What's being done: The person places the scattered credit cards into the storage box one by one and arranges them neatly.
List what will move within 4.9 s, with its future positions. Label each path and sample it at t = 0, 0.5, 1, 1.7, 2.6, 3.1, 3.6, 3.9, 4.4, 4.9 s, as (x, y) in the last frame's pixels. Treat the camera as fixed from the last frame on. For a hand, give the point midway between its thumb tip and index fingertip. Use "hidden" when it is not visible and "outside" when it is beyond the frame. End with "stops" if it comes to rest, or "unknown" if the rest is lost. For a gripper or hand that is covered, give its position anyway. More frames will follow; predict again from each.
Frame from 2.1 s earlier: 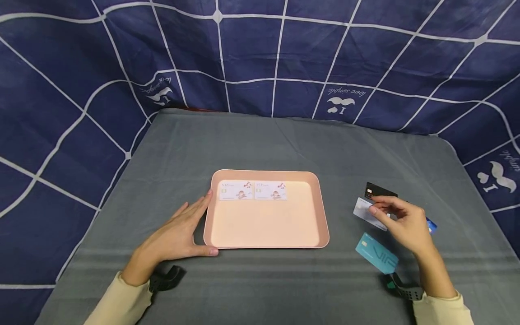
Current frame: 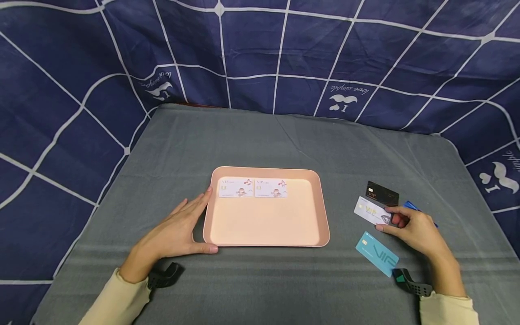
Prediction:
silver VIP card with diamond: (373, 212) (374, 213) (372, 213) (372, 212) (371, 210) (373, 206) (369, 206) (367, 205) (360, 201) (346, 198)
right hand: (383, 222) (385, 222) (382, 220) (383, 220) (384, 220) (386, 217) (383, 217) (382, 215) (374, 213) (359, 207)

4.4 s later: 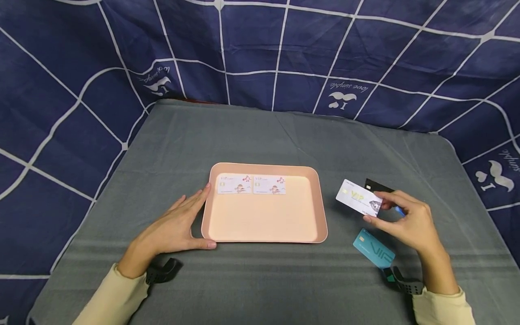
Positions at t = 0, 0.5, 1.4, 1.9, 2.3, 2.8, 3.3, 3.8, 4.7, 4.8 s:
silver VIP card with diamond: (359, 199) (345, 194) (301, 190) (283, 188) (275, 190) (262, 192) (244, 196) (236, 191) (235, 200) (234, 201)
right hand: (372, 210) (358, 204) (311, 197) (294, 194) (286, 194) (271, 196) (252, 200) (244, 194) (241, 202) (240, 203)

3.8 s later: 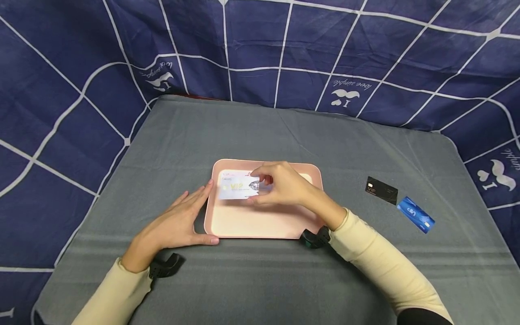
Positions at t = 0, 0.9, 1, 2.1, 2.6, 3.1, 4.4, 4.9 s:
silver VIP card with diamond: (239, 188) (238, 197) (237, 198) (235, 200) stops
right hand: (247, 191) (243, 199) (243, 200) (242, 208) (242, 210) (243, 204) (355, 206) (379, 238)

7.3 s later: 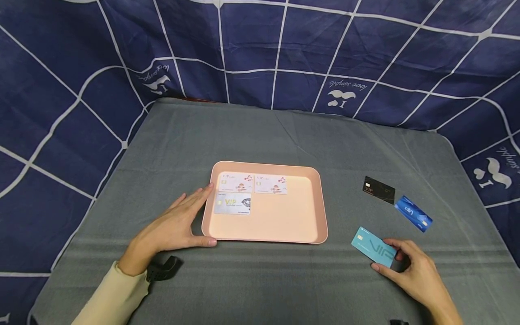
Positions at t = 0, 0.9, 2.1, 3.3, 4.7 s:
teal VIP card: (374, 247) (374, 247) (367, 226) (338, 205) (300, 191)
right hand: (380, 258) (382, 258) (375, 239) (346, 216) (309, 199)

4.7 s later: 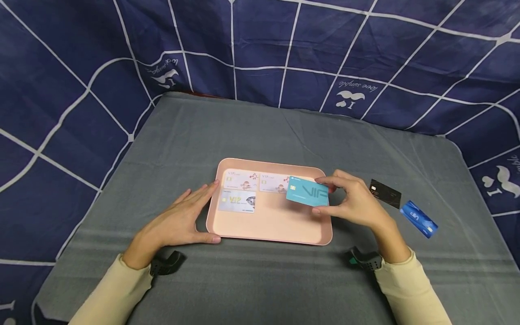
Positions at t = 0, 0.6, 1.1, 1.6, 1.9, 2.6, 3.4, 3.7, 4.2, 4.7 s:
teal VIP card: (307, 192) (289, 191) (276, 193) (273, 204) stops
right hand: (315, 200) (295, 197) (281, 198) (276, 211) (274, 211) (277, 209) (277, 209) (277, 209) (277, 209) (293, 203)

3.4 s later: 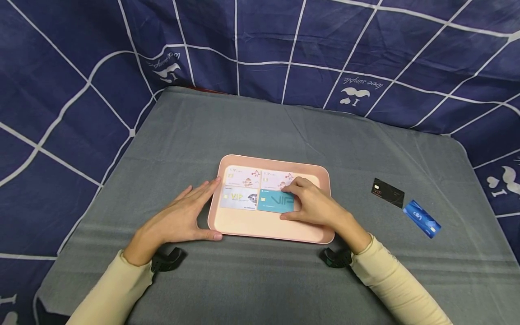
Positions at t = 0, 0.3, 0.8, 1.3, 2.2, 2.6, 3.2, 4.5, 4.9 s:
right hand: (279, 207) (279, 207) (279, 207) (295, 202) (340, 198) (361, 200) (400, 201) (436, 230) (435, 231)

